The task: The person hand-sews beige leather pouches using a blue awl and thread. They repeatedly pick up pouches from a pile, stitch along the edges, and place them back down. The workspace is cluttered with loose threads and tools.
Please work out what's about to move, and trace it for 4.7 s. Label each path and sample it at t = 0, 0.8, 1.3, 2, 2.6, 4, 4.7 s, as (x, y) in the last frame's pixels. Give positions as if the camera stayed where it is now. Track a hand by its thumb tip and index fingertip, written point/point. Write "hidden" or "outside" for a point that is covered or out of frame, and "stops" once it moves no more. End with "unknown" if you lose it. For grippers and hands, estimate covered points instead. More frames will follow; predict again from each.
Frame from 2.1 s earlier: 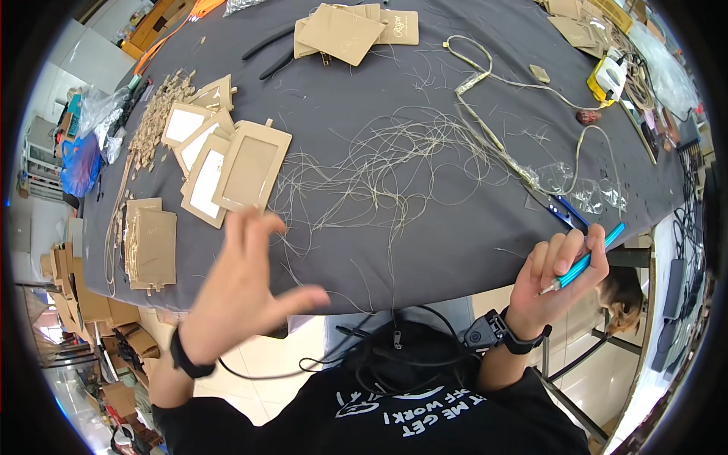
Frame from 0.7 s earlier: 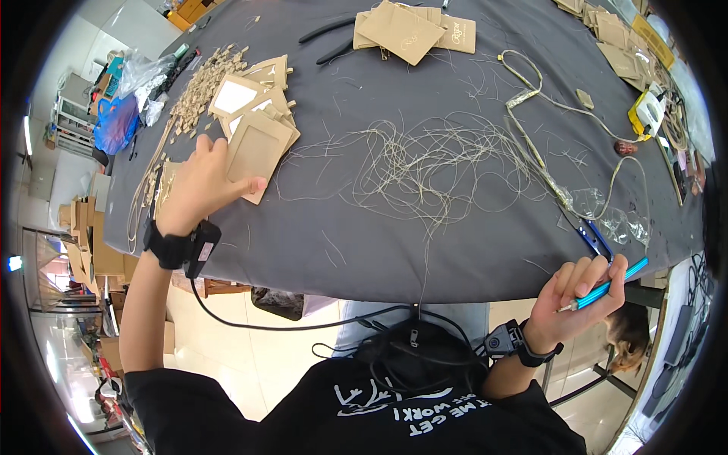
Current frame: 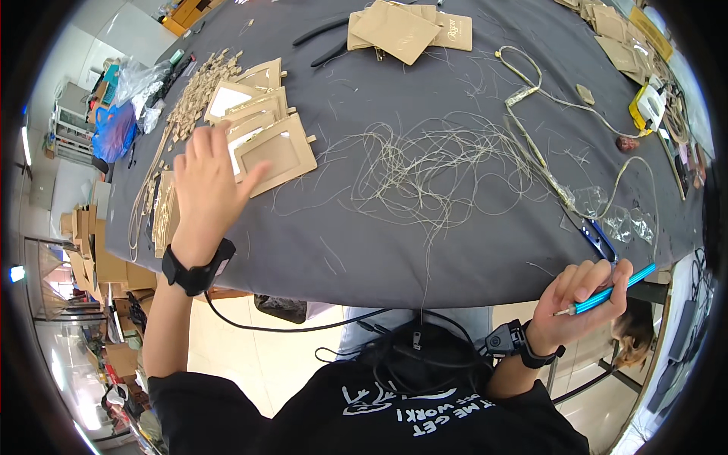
blue pen-shaped awl tool: (609, 293) (606, 298) (606, 302) (603, 303) (599, 301) (597, 285) (596, 286)
tangle of loose beige threads: (430, 171) (430, 171) (430, 171) (430, 171) (457, 175) (481, 172) (481, 172)
beige leather zip pouch: (275, 155) (248, 143) (260, 154) (256, 137) stops
stack of beige leather pouches: (394, 31) (394, 31) (394, 31) (394, 31) (394, 31) (387, 80) (388, 86)
left hand: (262, 169)/(226, 133) (243, 144)/(218, 132) (247, 150)/(236, 147) (329, 202)/(302, 156) (381, 220)/(381, 167) (370, 107)/(372, 50) (387, 99)/(372, 58)
right hand: (629, 278)/(617, 264) (626, 284)/(611, 273) (625, 289)/(609, 278) (621, 289)/(606, 277) (617, 289)/(604, 280) (601, 272)/(590, 267) (612, 266)/(600, 266)

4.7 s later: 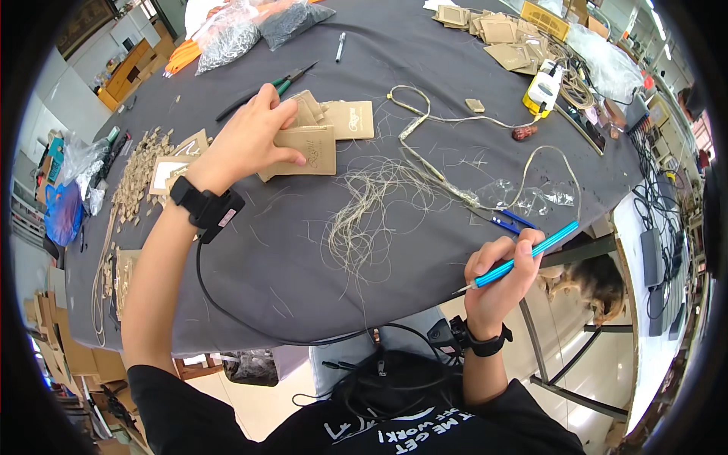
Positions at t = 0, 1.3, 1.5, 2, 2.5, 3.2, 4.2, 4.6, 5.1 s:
blue pen-shaped awl tool: (521, 259) (569, 286) (552, 272) (452, 239) (442, 232) (434, 228) (435, 230) (431, 231) (465, 244)
beige leather zip pouch: hidden (390, 279) (419, 286) (409, 283) (399, 271) (393, 271) (394, 272) (392, 271) (405, 271)
stack of beige leather pouches: (298, 148) (278, 201) stops
left hand: (299, 160)/(282, 126) (403, 279)/(350, 249) (419, 254)/(391, 243) (348, 276)/(357, 259) (331, 267)/(340, 258) (330, 264)/(339, 259) (333, 268)/(334, 257) (334, 270)/(336, 258) (362, 276)/(363, 235)
right hand: (528, 238)/(520, 242) (590, 255)/(573, 260) (573, 238)/(556, 240) (473, 213)/(452, 211) (460, 202)/(446, 199) (452, 200)/(437, 194) (455, 202)/(436, 190) (451, 201)/(434, 194) (491, 207)/(459, 206)

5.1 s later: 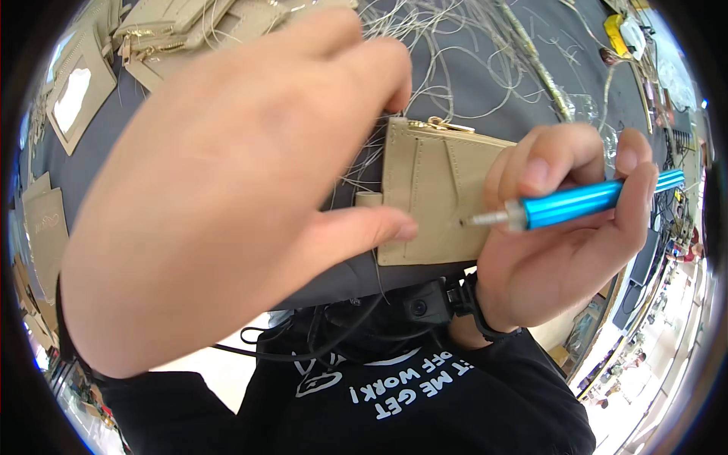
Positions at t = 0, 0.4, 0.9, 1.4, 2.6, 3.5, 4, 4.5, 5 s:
blue pen-shaped awl tool: (586, 200) (659, 312) (595, 204) (563, 164) (540, 151) (537, 164) (578, 198) (646, 330) (599, 243)
beige leather zip pouch: (446, 196) (496, 158) (475, 164) (459, 144) (440, 158) (439, 141) (452, 143) (558, 116) (437, 241)
left hand: (362, 195)/(384, 106) (369, 130)/(418, 51) (334, 189)/(367, 132) (321, 155)/(365, 126) (288, 147)/(324, 132) (297, 162)/(332, 137) (350, 186)/(449, 76) (454, 91)/(452, 28) (393, 138)/(340, 144)
right hand: (647, 170)/(610, 135) (694, 283)/(689, 284) (667, 200)/(636, 147) (624, 129)/(582, 103) (636, 151)/(572, 87) (648, 148)/(574, 107) (639, 160)/(602, 136) (683, 318)/(682, 312) (646, 211)/(623, 192)

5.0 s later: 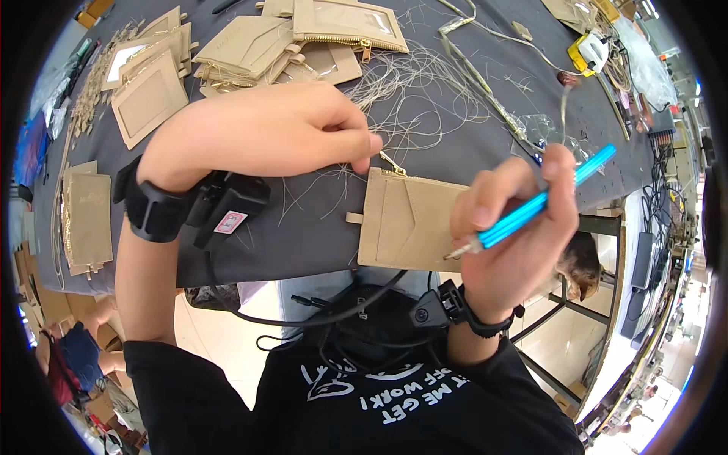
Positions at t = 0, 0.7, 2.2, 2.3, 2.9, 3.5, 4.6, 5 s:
blue pen-shaped awl tool: (539, 204) (504, 189) (512, 189) (517, 193) (560, 189) (553, 182) (610, 256) (540, 163)
beige leather zip pouch: (419, 222) (402, 211) (410, 219) (408, 217) (148, 110) (84, 152) (145, 123) (145, 123)
beige leather zip pouch: (349, 23) (349, 23) (349, 23) (349, 23) (349, 23) (349, 23) (445, 156) (436, 160)
left hand: (384, 151)/(353, 162) (349, 185)/(348, 185) (369, 185)/(356, 180) (371, 184)/(357, 179) (106, 119)/(109, 123) (73, 122)/(70, 136) (361, 168)/(369, 157) (342, 178)/(357, 134)
right hand: (576, 171)/(544, 159) (533, 147)/(497, 147) (534, 152)/(500, 149) (541, 156)/(508, 152) (583, 166)/(565, 160) (575, 159)/(552, 155) (636, 231)/(629, 224) (575, 136)/(542, 124)

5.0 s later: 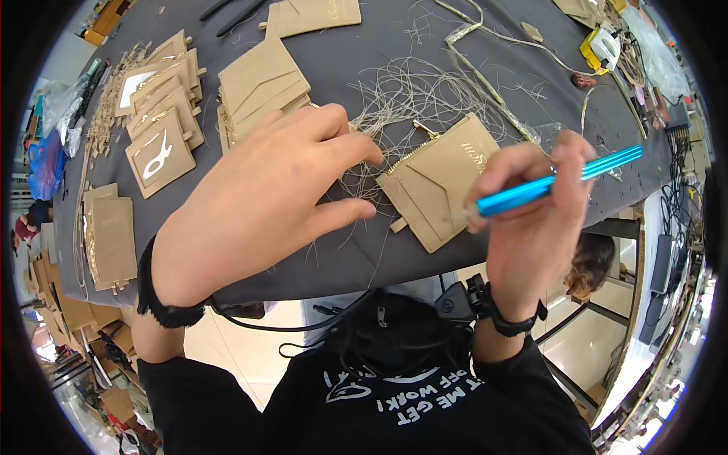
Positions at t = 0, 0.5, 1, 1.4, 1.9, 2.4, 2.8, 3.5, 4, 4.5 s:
blue pen-shaped awl tool: (551, 184) (490, 168) (478, 168) (484, 172) (470, 168) (482, 166) (486, 164) (576, 228) (575, 229) (504, 186)
beige leather zip pouch: (446, 182) (434, 180) (431, 186) (432, 187) (427, 184) (432, 180) (437, 182) (461, 179) (452, 168) (443, 165)
left hand: (354, 204)/(366, 160) (346, 200)/(350, 187) (337, 206)/(344, 194) (327, 225)/(333, 209) (324, 214)/(328, 201) (290, 196)/(288, 182) (300, 235)/(306, 214) (415, 198)/(370, 158) (375, 216)/(375, 176) (360, 212)/(361, 193)
right hand: (586, 155)/(552, 143) (524, 141)/(497, 129) (521, 138)/(496, 124) (526, 137)/(501, 117) (513, 146)/(488, 127) (514, 144)/(492, 125) (500, 140)/(483, 130) (617, 208)/(595, 193) (621, 203)/(591, 184) (538, 167)/(510, 142)

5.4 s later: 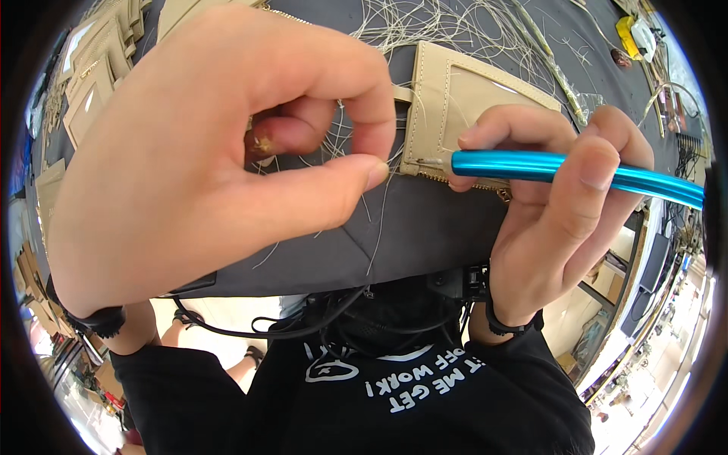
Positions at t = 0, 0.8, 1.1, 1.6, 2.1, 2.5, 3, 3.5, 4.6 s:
blue pen-shaped awl tool: (563, 168) (584, 189) (616, 242) (645, 279) (629, 282) (623, 284) (631, 292) (622, 246) (591, 164)
beige leather zip pouch: (480, 116) (500, 118) (531, 141) hidden (117, 117) (109, 121) (95, 127) (69, 142) (69, 142)
beige leather zip pouch: (212, 2) (212, 2) (212, 2) (212, 2) (212, 2) outside outside (500, 218) (473, 221)
left hand: (318, 187)/(311, 160) (280, 152)/(304, 95) (423, 190)/(528, 102) unknown
right hand: (642, 166)/(580, 127) (648, 180)/(595, 137) (659, 226)/(638, 206) (667, 270)/(669, 245) (661, 271)/(644, 258) (654, 275)/(633, 257) (661, 283)/(644, 266) (660, 231)/(632, 205) (617, 131)/(578, 123)

